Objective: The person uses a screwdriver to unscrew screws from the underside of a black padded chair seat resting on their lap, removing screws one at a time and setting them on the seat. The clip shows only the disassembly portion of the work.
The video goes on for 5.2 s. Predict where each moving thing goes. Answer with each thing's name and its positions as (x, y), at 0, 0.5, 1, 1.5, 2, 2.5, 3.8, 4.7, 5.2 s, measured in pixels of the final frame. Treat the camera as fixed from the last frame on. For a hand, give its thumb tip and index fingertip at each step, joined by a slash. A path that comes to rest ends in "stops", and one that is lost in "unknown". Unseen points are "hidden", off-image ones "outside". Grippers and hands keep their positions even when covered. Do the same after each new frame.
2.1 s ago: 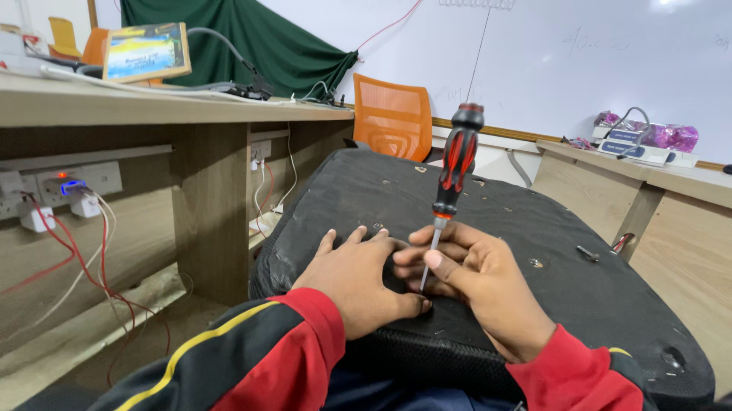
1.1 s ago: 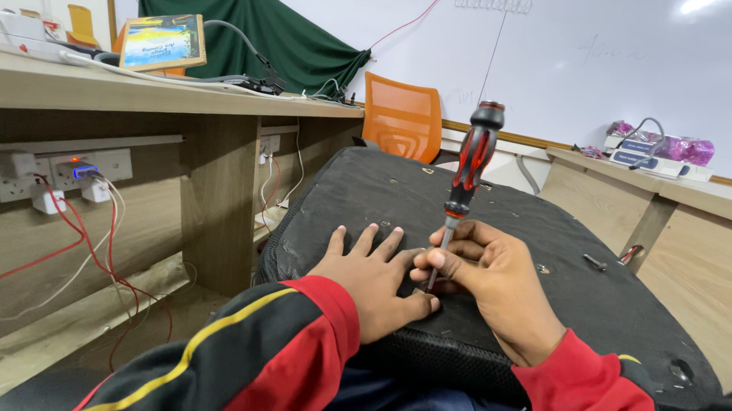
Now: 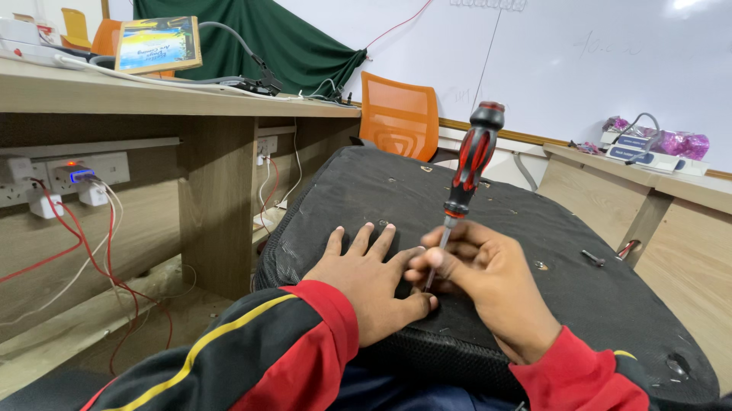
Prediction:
red and black screwdriver: (459, 199) (452, 196) (466, 202) (513, 221) (483, 208) (470, 202) (459, 192) (460, 193) (469, 197)
left hand: (430, 301)/(414, 245) (429, 303)/(418, 249) (421, 274)/(393, 262) (347, 246)/(349, 239) (427, 298)/(427, 278) (422, 299)/(420, 283) (436, 297)/(409, 201) (437, 299)/(415, 260) (435, 301)/(412, 259)
right hand: (436, 254)/(429, 245) (437, 261)/(428, 245) (434, 255)/(440, 248) (467, 251)/(469, 251) (453, 257)/(450, 253) (433, 261)/(441, 251) (429, 257)/(431, 250) (441, 251)/(436, 238) (437, 249)/(441, 244)

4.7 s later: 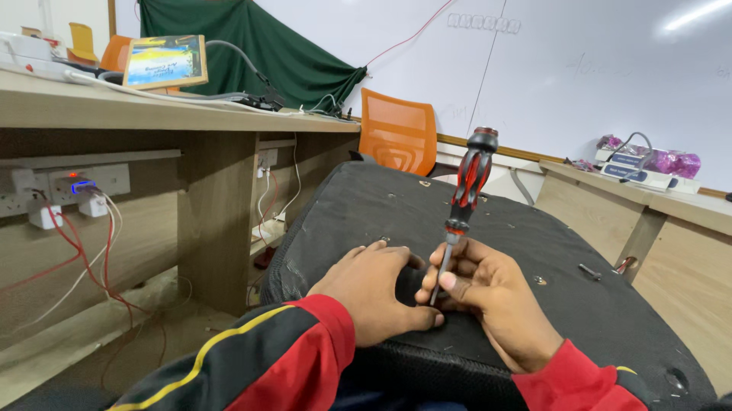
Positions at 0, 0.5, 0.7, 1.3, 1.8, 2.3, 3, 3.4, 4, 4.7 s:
red and black screwdriver: (459, 218) (467, 222) (454, 218) (447, 219) (466, 222) (451, 227) (511, 232) (469, 225) (495, 239) (455, 255)
left hand: (437, 322)/(416, 282) (435, 324)/(412, 281) (437, 323)/(415, 279) (442, 325)/(413, 281) (444, 331)/(418, 271) (436, 338)/(421, 303) (427, 324)/(415, 305) (439, 315)/(426, 298) (447, 308)/(416, 304) (407, 288)/(402, 279)
right hand: (440, 274)/(436, 262) (436, 272)/(441, 267) (432, 278)/(433, 273) (436, 283)/(434, 276) (441, 286)/(433, 274) (441, 280)/(430, 274) (463, 280)/(463, 273) (449, 275)/(448, 275) (460, 280)/(460, 276) (432, 321)/(436, 314)

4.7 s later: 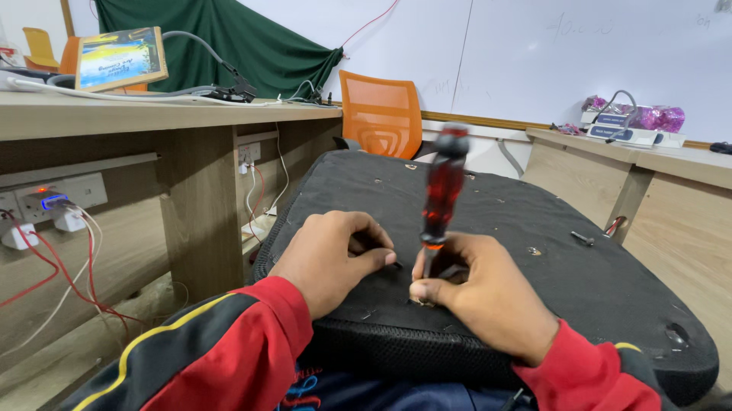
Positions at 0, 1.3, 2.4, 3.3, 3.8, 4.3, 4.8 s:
red and black screwdriver: (437, 219) (457, 239) (445, 258) (436, 256) (427, 256) (443, 267) (430, 254)
right hand: (419, 289)/(423, 281) (494, 123)/(459, 188) (437, 190)/(438, 234) (394, 214)/(412, 257) (392, 202)/(414, 234) (426, 223)/(446, 253) (399, 201)/(424, 232)

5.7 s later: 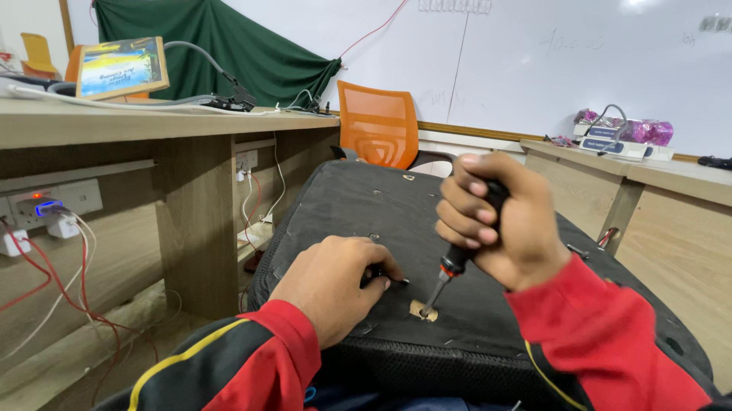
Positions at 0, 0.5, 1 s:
red and black screwdriver: (462, 249) (424, 255) (480, 283)
right hand: (468, 156)/(487, 189) (388, 175)/(421, 207) (491, 205)/(506, 250)

